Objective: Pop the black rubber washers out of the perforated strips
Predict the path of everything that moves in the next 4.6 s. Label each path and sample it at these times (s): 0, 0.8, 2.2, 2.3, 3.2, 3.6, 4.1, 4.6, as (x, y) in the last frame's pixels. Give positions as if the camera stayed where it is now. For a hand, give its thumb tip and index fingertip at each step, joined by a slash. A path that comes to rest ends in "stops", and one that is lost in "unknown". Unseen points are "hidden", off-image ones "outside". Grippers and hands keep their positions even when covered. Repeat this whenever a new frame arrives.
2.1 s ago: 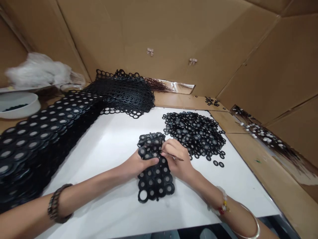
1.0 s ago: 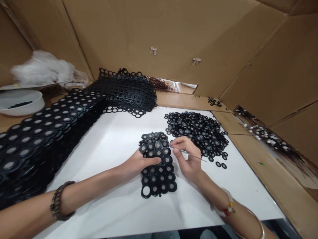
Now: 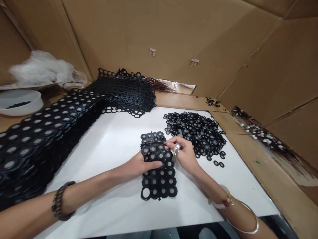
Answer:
black perforated rubber washer strip: (158, 165) (155, 159) (155, 159) (155, 159) (155, 158) (154, 157) (154, 158) (157, 158)
metal tweezers: (175, 152) (173, 161) (176, 169) (174, 168) (185, 152) (177, 161) (169, 159) (177, 145)
left hand: (163, 161)/(165, 149) (163, 157)/(161, 145) (164, 156)/(163, 150) (163, 156)/(163, 152) (163, 157)/(163, 149) (162, 152)/(161, 144) (162, 156)/(162, 148) (163, 156)/(162, 149)
right hand: (167, 142)/(165, 145) (165, 156)/(166, 155) (166, 159)/(166, 165) (165, 157)/(166, 165) (177, 149)/(178, 156) (169, 154)/(170, 160) (165, 150)/(165, 157) (175, 142)/(171, 146)

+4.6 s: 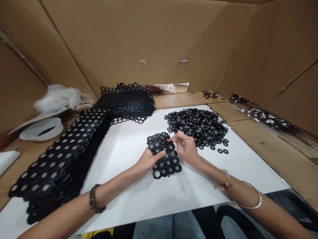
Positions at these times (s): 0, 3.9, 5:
black perforated rubber washer strip: (163, 154) (164, 161) (150, 100)
metal tweezers: (178, 139) outside (224, 142)
left hand: (167, 151)/(167, 146) (160, 164)/(151, 161) (144, 99)/(150, 100)

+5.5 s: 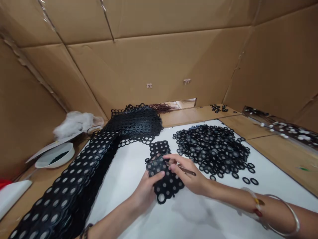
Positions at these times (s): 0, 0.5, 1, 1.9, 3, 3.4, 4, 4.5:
metal tweezers: (182, 169) (183, 187) (188, 188) (188, 194) (188, 191) (197, 186) (191, 184) (194, 186)
left hand: (165, 170)/(164, 160) (167, 175)/(169, 171) (172, 183)/(171, 174) (169, 178)/(170, 174) (173, 179)/(174, 171) (169, 175)/(168, 164) (172, 180)/(172, 167) (166, 174)/(164, 161)
right hand: (172, 165)/(164, 159) (174, 179)/(174, 183) (179, 180)/(178, 185) (177, 182)/(178, 187) (177, 179)/(175, 185) (183, 179)/(185, 188) (181, 175)/(185, 184) (182, 178)/(185, 186)

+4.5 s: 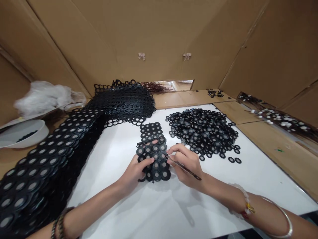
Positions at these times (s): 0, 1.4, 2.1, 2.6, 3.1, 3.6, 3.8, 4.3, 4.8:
metal tweezers: (184, 167) (183, 150) (179, 171) (177, 171) (177, 166) (181, 163) (187, 166) (182, 175) (178, 172)
left hand: (155, 156)/(153, 143) (165, 164)/(163, 160) (162, 160)/(161, 159) (162, 159)/(161, 160) (164, 165)/(162, 167) (165, 169)/(169, 160) (160, 162)/(161, 151) (165, 165)/(163, 156) (163, 162)/(161, 153)
right hand: (172, 159)/(175, 167) (173, 147)/(171, 152) (168, 160)/(170, 168) (169, 160)/(170, 168) (168, 159)/(166, 166) (168, 159)/(168, 167) (170, 160)/(173, 168) (173, 164)/(170, 171) (173, 164)/(171, 171)

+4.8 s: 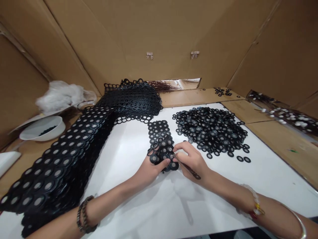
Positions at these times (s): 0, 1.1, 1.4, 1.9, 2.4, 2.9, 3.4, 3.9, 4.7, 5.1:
black perforated rubber washer strip: (162, 145) (163, 142) (162, 140) (163, 142) (163, 145) (162, 144) (161, 141) stops
metal tweezers: (186, 167) (199, 160) (186, 170) (182, 178) (192, 153) (195, 171) (186, 178) (185, 163) (192, 155) (188, 166)
left hand: (171, 157)/(169, 148) (174, 159)/(170, 160) (174, 158)/(170, 164) (176, 161)/(169, 167) (177, 163)/(171, 166) (175, 163)/(174, 158) (174, 157)/(171, 161) (176, 158)/(175, 159) (166, 149)/(167, 150) (167, 149)/(169, 154)
right hand: (180, 158)/(179, 165) (183, 152)/(184, 160) (178, 159)/(178, 167) (174, 160)/(174, 169) (181, 151)/(177, 158) (182, 160)/(180, 167) (177, 160)/(176, 167) (179, 154)/(177, 162) (180, 152)/(175, 154) (176, 157)/(174, 158)

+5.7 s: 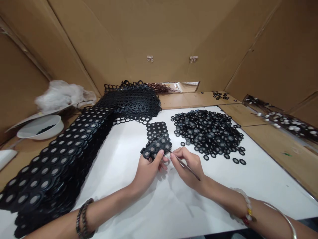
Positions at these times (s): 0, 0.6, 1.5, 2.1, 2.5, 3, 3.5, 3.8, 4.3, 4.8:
metal tweezers: (185, 166) (182, 166) (181, 165) (188, 157) (196, 146) (186, 173) (186, 177) (185, 174) (186, 168) (197, 148)
left hand: (165, 150)/(167, 159) (166, 151)/(167, 157) (166, 156)/(159, 173) (166, 157)/(159, 172) (163, 153)/(158, 170) (166, 157)/(166, 173) (167, 156)/(170, 171) (168, 156)/(170, 174) (169, 160)/(164, 183) (165, 153)/(161, 178)
right hand: (173, 156)/(175, 162) (172, 158)/(175, 165) (169, 159)/(179, 169) (174, 154)/(178, 167) (179, 145)/(178, 151) (171, 161)/(176, 172) (172, 162)/(175, 171) (174, 160)/(177, 170) (173, 158)/(175, 166) (180, 144)/(179, 152)

